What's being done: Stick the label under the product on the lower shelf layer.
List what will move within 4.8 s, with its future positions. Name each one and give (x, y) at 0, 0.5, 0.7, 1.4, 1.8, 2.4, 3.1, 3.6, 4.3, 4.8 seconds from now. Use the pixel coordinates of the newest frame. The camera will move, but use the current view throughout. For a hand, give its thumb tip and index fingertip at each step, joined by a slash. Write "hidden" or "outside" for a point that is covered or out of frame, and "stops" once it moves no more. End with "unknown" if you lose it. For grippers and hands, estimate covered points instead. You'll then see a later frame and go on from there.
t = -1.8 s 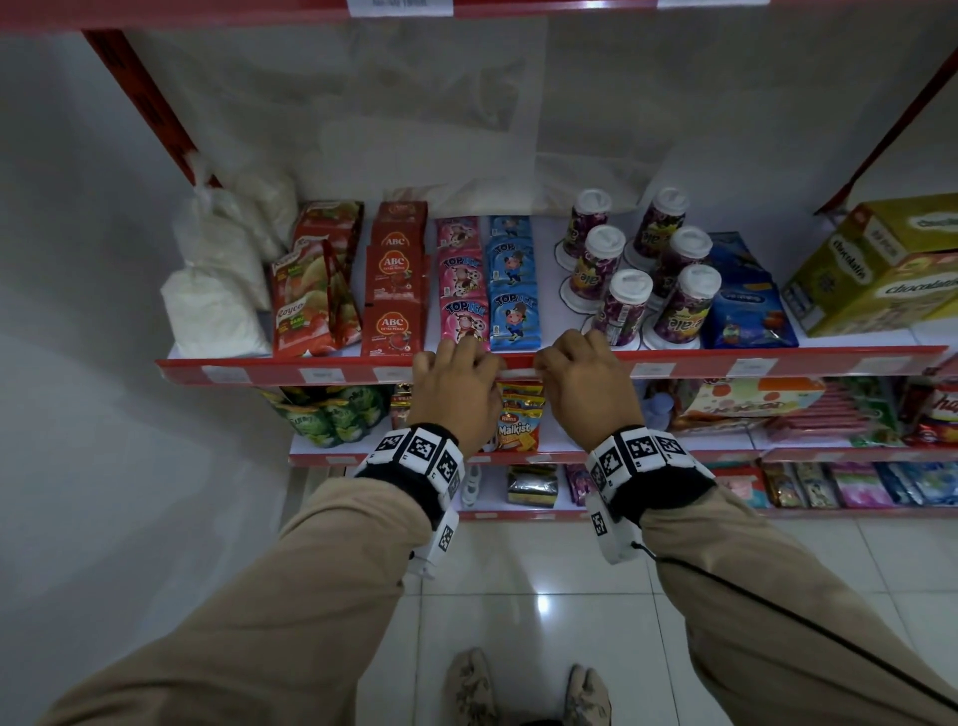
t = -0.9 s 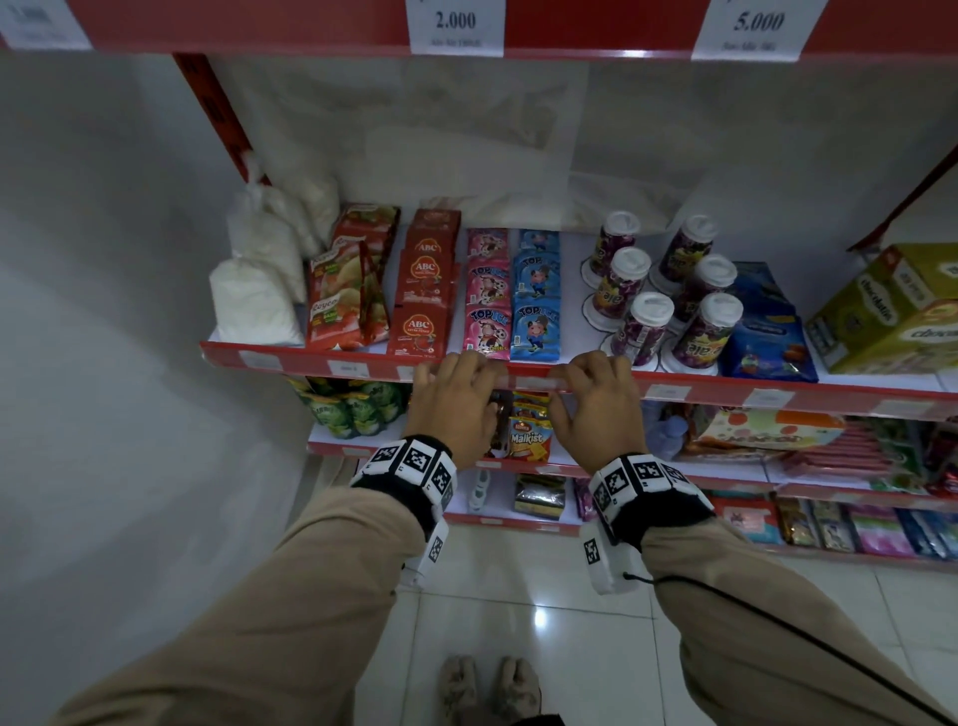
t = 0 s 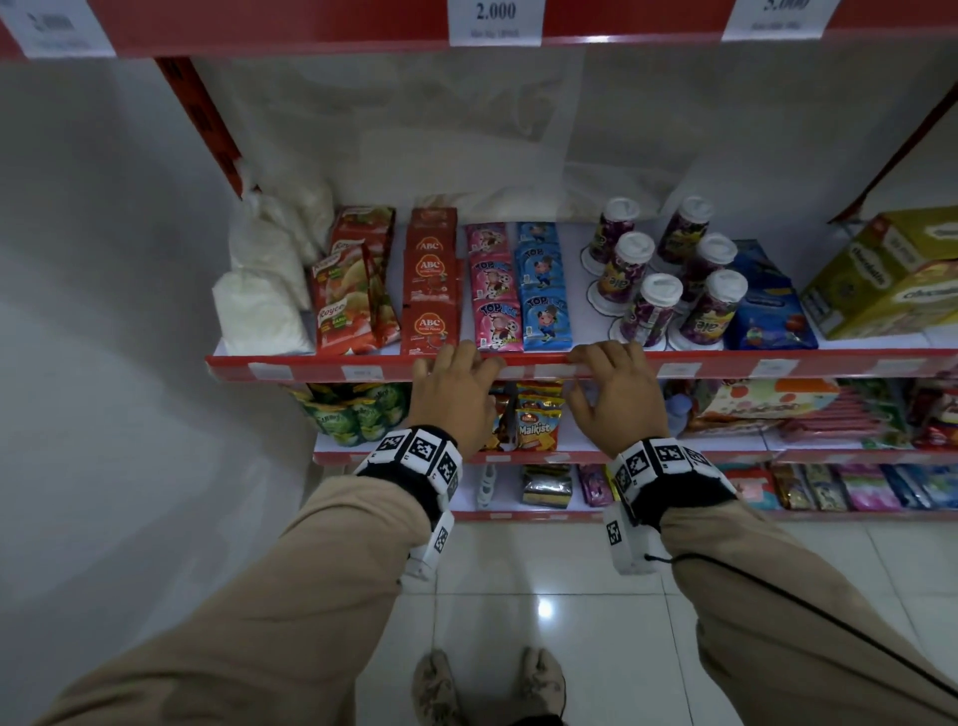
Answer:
small white price label: hidden (500, 373) (500, 373) (500, 373) (494, 373) (495, 341) (481, 373) (496, 359) (497, 373) (497, 376)
left hand: (490, 394)/(497, 358) (475, 390)/(482, 360) (465, 395)/(478, 361) (459, 407)/(477, 368) (464, 398)/(473, 362) (475, 360)/(472, 348) (471, 376)/(469, 369) (468, 382)/(473, 346) (476, 386)/(480, 360) (476, 390)/(475, 365)
right hand: (578, 387)/(577, 363) (536, 398)/(526, 367) (533, 393)/(520, 370) (518, 396)/(516, 373) (511, 378)/(514, 364) (501, 351)/(510, 335) (500, 365)/(490, 361) (522, 355)/(511, 348) (529, 377)/(526, 371) (533, 377)/(527, 372)

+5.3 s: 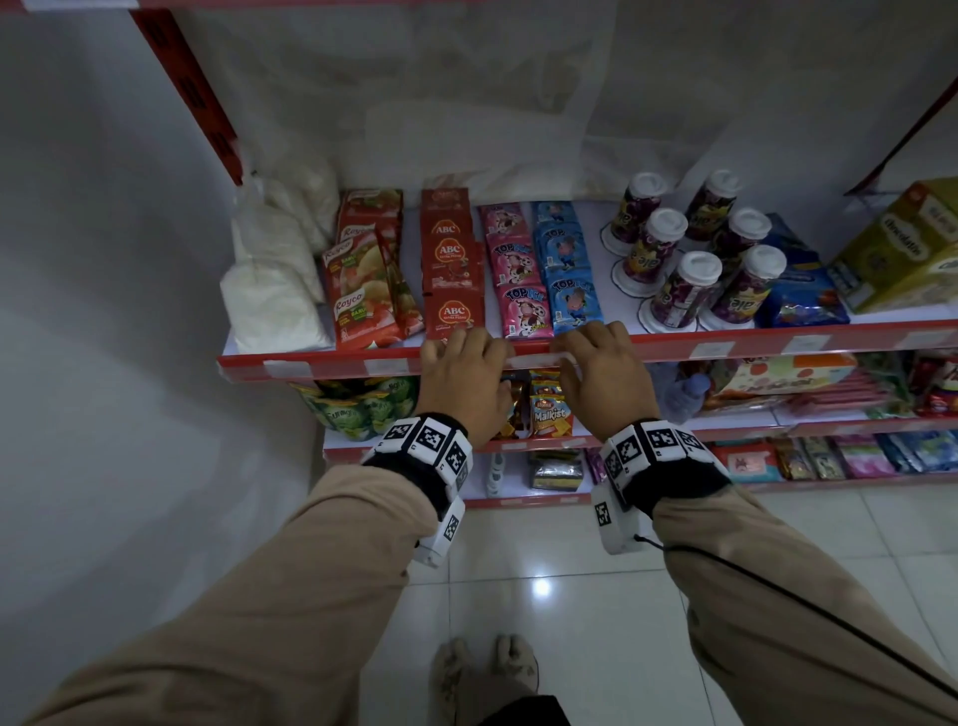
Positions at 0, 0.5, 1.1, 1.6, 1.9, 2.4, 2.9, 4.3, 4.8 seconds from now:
small white price label: hidden hidden (458, 365) (458, 365) (457, 369) (459, 344) (447, 362) (453, 365) (443, 365)
left hand: (504, 380)/(504, 352) (460, 391)/(461, 351) (433, 398)/(440, 350) (435, 395)/(437, 357) (431, 396)/(436, 359) (432, 349)/(430, 344) (428, 361)/(425, 356) (428, 375)/(432, 357) (412, 380)/(418, 357)
right hand: (570, 363)/(560, 349) (541, 371)/(530, 354) (488, 387)/(474, 366) (481, 380)/(472, 362) (472, 374)/(469, 361) (456, 359)/(468, 338) (467, 347)/(456, 334) (488, 370)/(481, 364) (463, 365)/(462, 357)

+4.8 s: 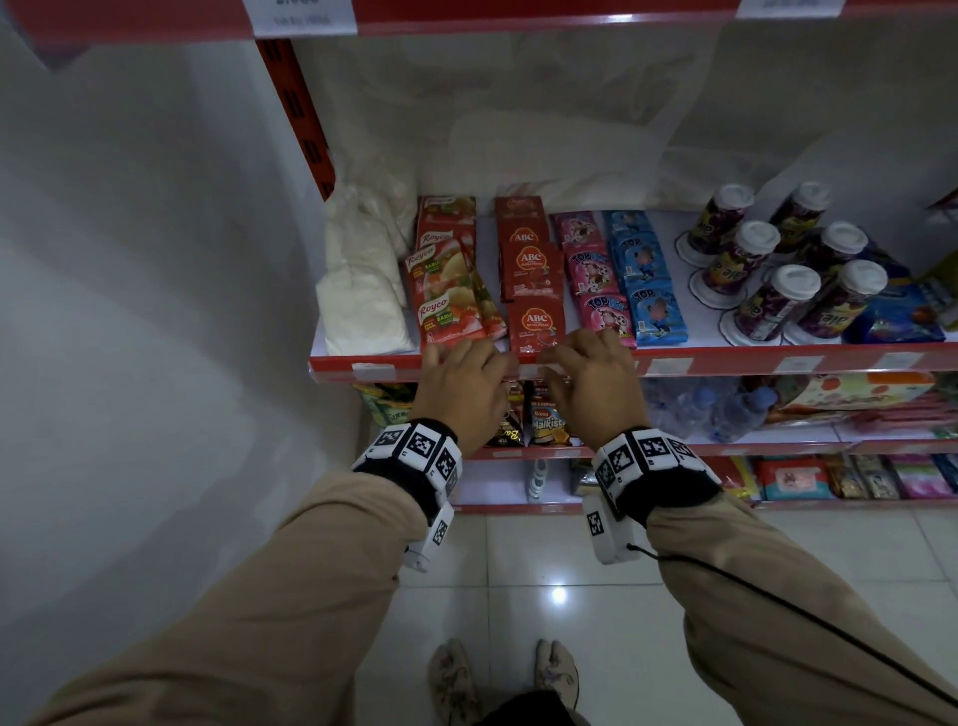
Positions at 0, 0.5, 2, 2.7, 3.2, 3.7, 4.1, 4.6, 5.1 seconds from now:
small white price label: hidden (473, 371) (457, 354) (464, 367) (459, 368) (459, 376) (454, 377) stops
left hand: (502, 385)/(506, 363) (448, 399)/(455, 363) (447, 362)/(441, 364) (456, 373)/(440, 377) (444, 376)/(443, 364) (443, 373)/(438, 372) (439, 375)/(430, 374) (431, 377)/(426, 370) (394, 394)/(410, 374)
right hand: (551, 373)/(548, 364) (512, 383)/(500, 370) (468, 371)/(469, 354) (490, 352)/(479, 347) (483, 364)/(476, 358) (485, 377)/(484, 371) (486, 378)/(482, 369) stops

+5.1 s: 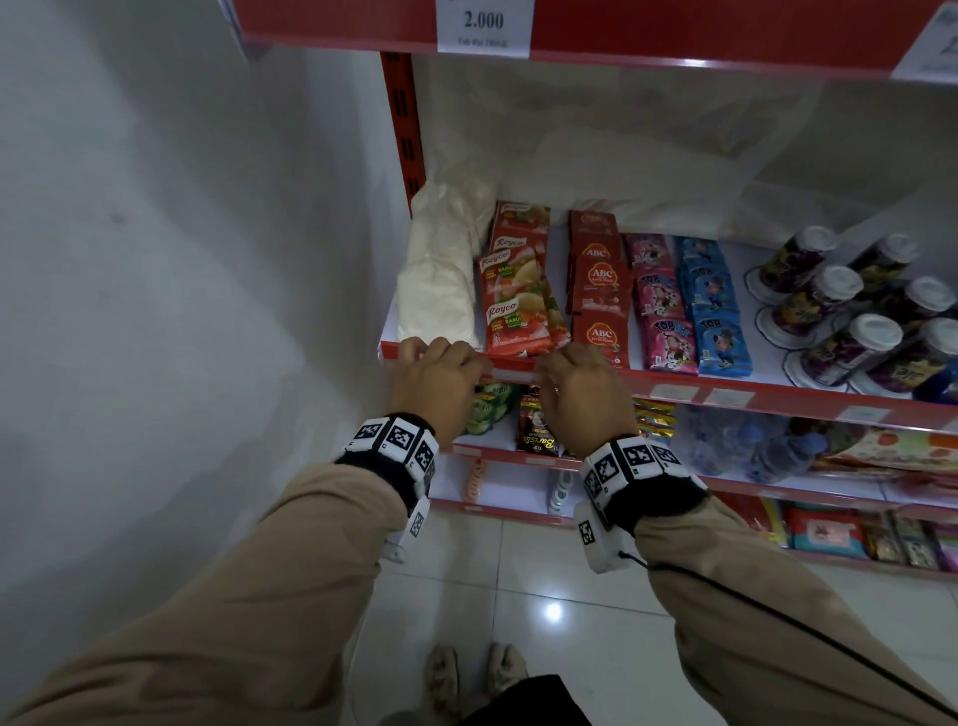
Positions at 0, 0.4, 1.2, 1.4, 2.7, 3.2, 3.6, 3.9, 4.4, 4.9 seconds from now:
left hand: (457, 387)/(474, 370) (407, 376)/(425, 353) (406, 390)/(419, 362) (405, 395)/(418, 365) (415, 360)/(408, 365) (415, 372)/(410, 365) (406, 372)/(405, 354) (408, 373)/(409, 358) (412, 362)/(413, 359) (411, 363)/(409, 360)
right hand: (548, 378)/(543, 369) (487, 387)/(475, 367) (451, 387)/(449, 367) (451, 386)/(448, 363) (444, 357)/(450, 345) (432, 369)/(424, 356) (456, 352)/(446, 347) (447, 366)/(444, 357) (454, 368)/(456, 361) (459, 371)/(460, 366)

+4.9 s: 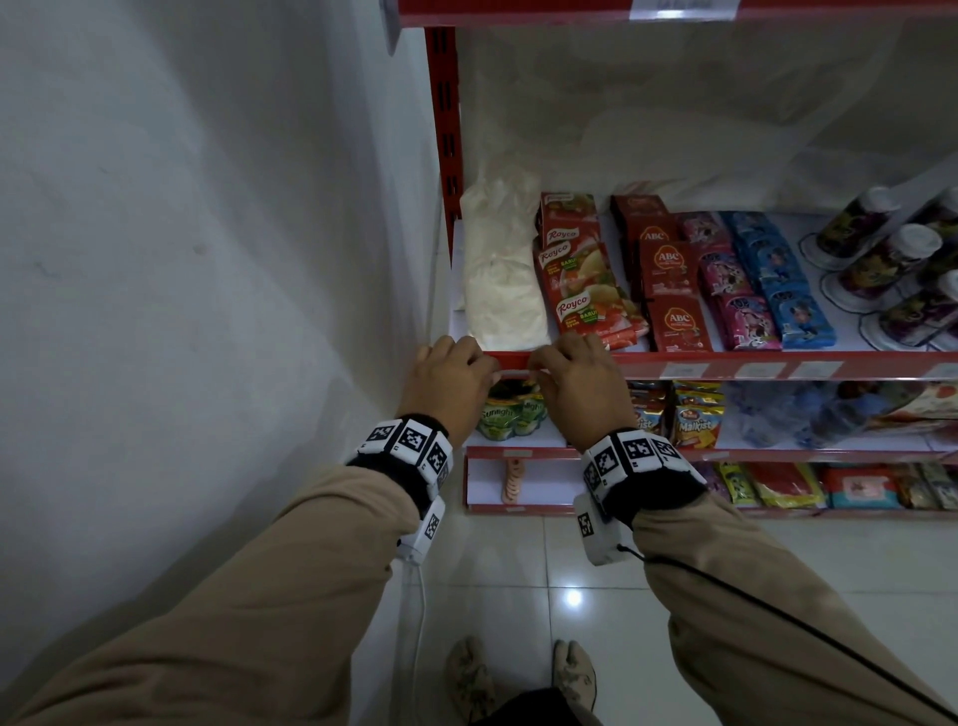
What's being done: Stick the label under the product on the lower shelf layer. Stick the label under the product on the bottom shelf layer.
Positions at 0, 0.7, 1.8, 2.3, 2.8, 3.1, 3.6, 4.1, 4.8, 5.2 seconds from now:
left hand: (493, 371)/(486, 368) (486, 395)/(486, 362) (494, 469)/(477, 443) (502, 477)/(487, 454) (500, 470)/(500, 458) (506, 474)/(503, 460) (506, 475)/(504, 456) (512, 468)/(508, 451) (514, 459)/(510, 454) (517, 464)/(512, 459)
right hand: (543, 374)/(541, 368) (586, 405)/(584, 381) (519, 476)/(522, 456) (517, 467)/(520, 452) (526, 464)/(523, 455) (522, 465)/(521, 454) (517, 467)/(517, 452) (523, 459)/(529, 454) stops

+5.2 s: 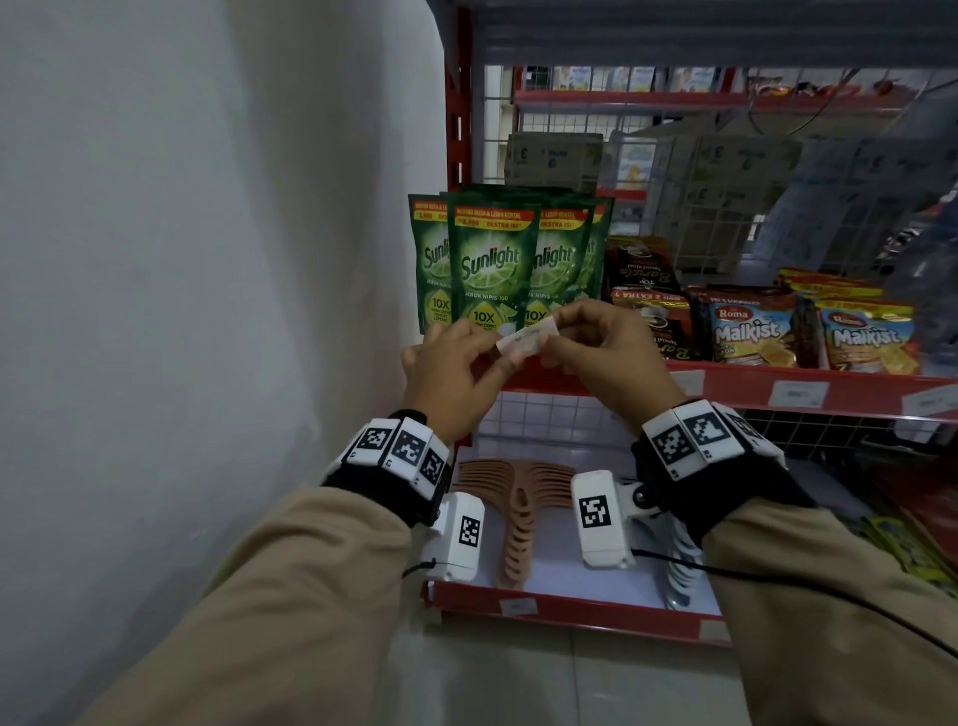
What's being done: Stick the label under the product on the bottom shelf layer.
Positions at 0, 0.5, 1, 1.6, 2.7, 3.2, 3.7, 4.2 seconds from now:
small white price label: (527, 338) (526, 353) (529, 333) (506, 356) (507, 363) (507, 371) (503, 378) (499, 376)
left hand: (525, 350)/(515, 357) (530, 365)/(505, 376) (500, 366)/(485, 351) (486, 351)/(482, 345) (488, 364)/(485, 356) (486, 367)/(480, 363) (488, 360)/(477, 360) (473, 357)/(473, 352)
right hand: (543, 338)/(542, 329) (540, 346)/(542, 338) (551, 321)/(544, 316) (527, 344)/(517, 337) (523, 375)/(527, 364) (526, 366)/(524, 363) (525, 374)/(523, 362) (532, 373)/(531, 359)

